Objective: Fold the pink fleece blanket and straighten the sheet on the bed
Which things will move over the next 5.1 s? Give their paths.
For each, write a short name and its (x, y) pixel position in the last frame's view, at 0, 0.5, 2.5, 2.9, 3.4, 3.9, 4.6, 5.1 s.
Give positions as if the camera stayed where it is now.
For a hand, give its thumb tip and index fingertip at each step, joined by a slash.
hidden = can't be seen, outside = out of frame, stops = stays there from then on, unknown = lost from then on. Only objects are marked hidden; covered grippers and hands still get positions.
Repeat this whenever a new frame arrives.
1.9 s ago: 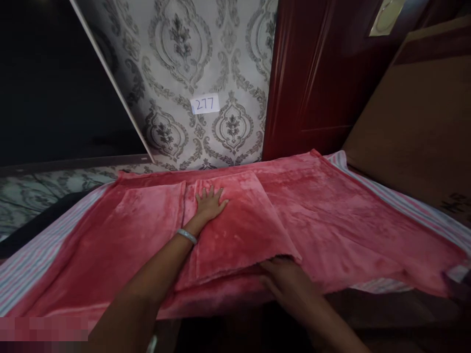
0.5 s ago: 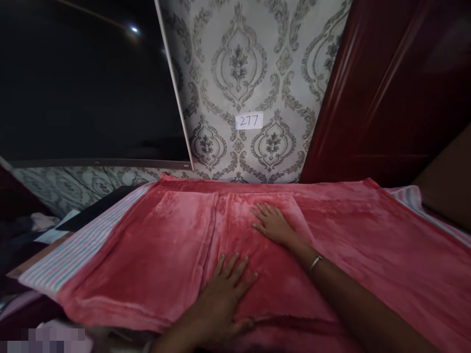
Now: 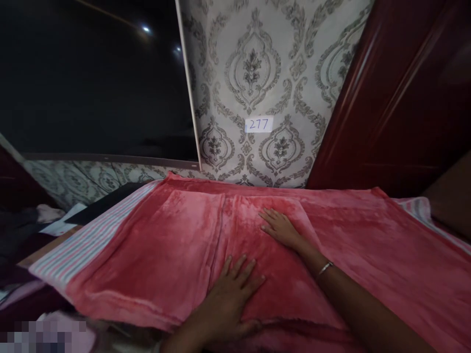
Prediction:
pink fleece blanket: (218, 253) (226, 253) (159, 244) (169, 253) (167, 246) (210, 247) (263, 279) (261, 269)
left hand: (262, 330)/(267, 277) (219, 249)/(224, 231) (196, 299)/(191, 271) (142, 333)/(166, 327) unknown
right hand: (262, 226)/(259, 213) (314, 246)/(308, 241) (153, 185)/(157, 181) (209, 216)/(212, 214) (198, 253)/(199, 244) (249, 213)/(247, 208) (347, 257)/(335, 263) (327, 258)/(338, 232)

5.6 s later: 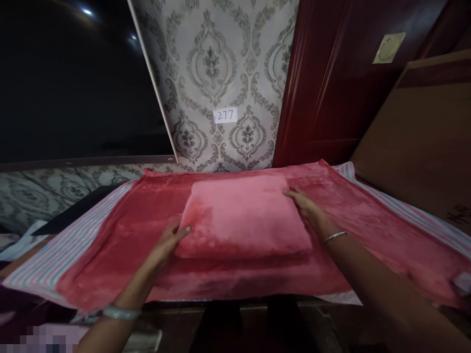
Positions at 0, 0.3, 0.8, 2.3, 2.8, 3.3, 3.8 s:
left hand: (192, 227)/(189, 218) (179, 235)/(178, 242) (177, 237)/(177, 238) unknown
right hand: (285, 192)/(285, 185) (303, 218)/(299, 217) (307, 238)/(303, 251) (284, 198)/(281, 201) (273, 187)/(272, 177) (273, 189)/(271, 185) (278, 201)/(281, 187)

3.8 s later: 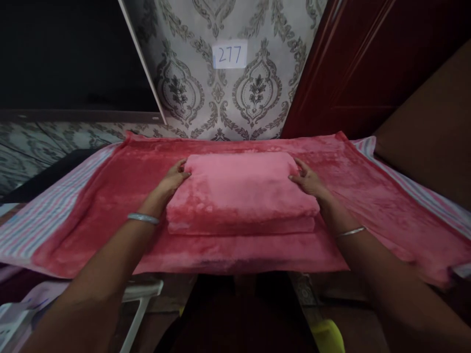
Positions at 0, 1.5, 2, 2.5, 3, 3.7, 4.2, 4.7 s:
pink fleece blanket: (241, 191) (237, 196) (234, 194) (235, 190) (237, 192) (237, 202) (231, 204) (230, 203)
left hand: (195, 176)/(191, 161) (232, 201)/(228, 180) (229, 199)/(227, 178) (207, 196)/(203, 181) (187, 202)/(179, 191) (222, 220)/(226, 198) (248, 248)/(266, 230) (256, 250)/(268, 230)
right hand: (284, 178)/(288, 161) (249, 193)/(250, 174) (246, 192)/(248, 174) (279, 191)/(283, 177) (290, 199)/(296, 182) (295, 191)/(291, 172) (255, 177)/(249, 165) (260, 172)/(258, 162)

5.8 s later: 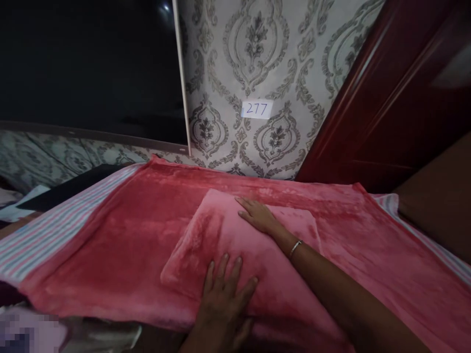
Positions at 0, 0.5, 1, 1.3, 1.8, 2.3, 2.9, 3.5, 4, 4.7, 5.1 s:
pink fleece blanket: (247, 258) (247, 259) (249, 256) (251, 255) (251, 252) (249, 255) (242, 253) (248, 253) (238, 250) (243, 249) (251, 255)
left hand: (243, 309)/(256, 279) (236, 309)/(244, 272) (210, 284)/(216, 260) (207, 283)/(216, 259) (206, 279)/(215, 256) (270, 312)/(283, 284) (280, 321)/(288, 291) (315, 336)/(323, 298) (322, 342)/(331, 310) (321, 344)/(339, 315) (288, 325)/(300, 292)
right hand: (238, 213)/(236, 198) (234, 214)/(233, 198) (203, 221)/(199, 207) (209, 205)/(209, 196) (211, 204)/(210, 190) (257, 249)/(248, 228) (278, 208)/(275, 201) (285, 225)/(276, 209) (286, 216)/(284, 204) (288, 215)/(288, 204) (267, 237)/(257, 219)

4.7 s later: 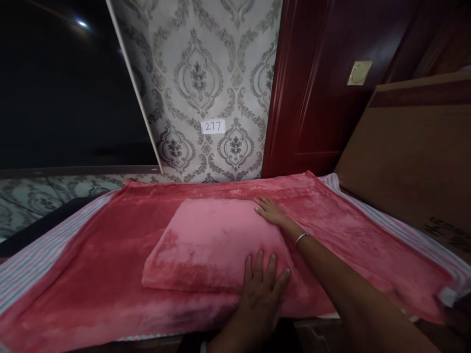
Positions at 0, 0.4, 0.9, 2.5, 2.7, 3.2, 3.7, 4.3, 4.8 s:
pink fleece blanket: (219, 245) (220, 245) (221, 248) (222, 243) (223, 242) (226, 242) (228, 243) (221, 240) (226, 239)
left hand: (283, 300)/(289, 271) (252, 290)/(255, 259) (252, 292)/(253, 270) (212, 270)/(222, 261) (210, 273)/(216, 259) (185, 274)/(182, 250) (184, 275)/(181, 250) (186, 264)/(182, 246) (184, 263)/(180, 246)
right hand: (254, 208)/(255, 199) (232, 227)/(225, 215) (225, 215)/(222, 203) (205, 219)/(203, 207) (206, 218)/(204, 206) (173, 237)/(168, 228) (182, 217)/(182, 210) (232, 241)/(231, 220) (269, 260)/(262, 240)

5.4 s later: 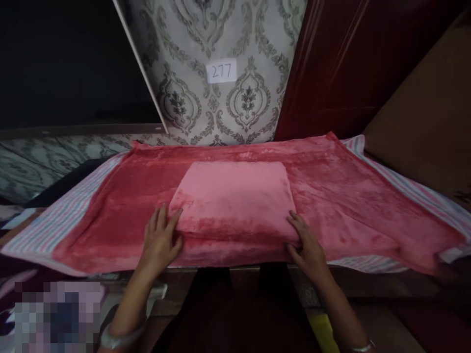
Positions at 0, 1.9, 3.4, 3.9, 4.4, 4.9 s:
left hand: (180, 232)/(181, 210) (182, 182)/(181, 178) (180, 197)/(175, 201) (177, 199)/(173, 208) (187, 180)/(184, 175) (266, 159)/(260, 164)
right hand: (288, 239)/(287, 216) (277, 207)/(273, 206) (278, 197)/(284, 177) (295, 206)/(289, 198) (292, 229)/(289, 209) (286, 230)/(281, 204)

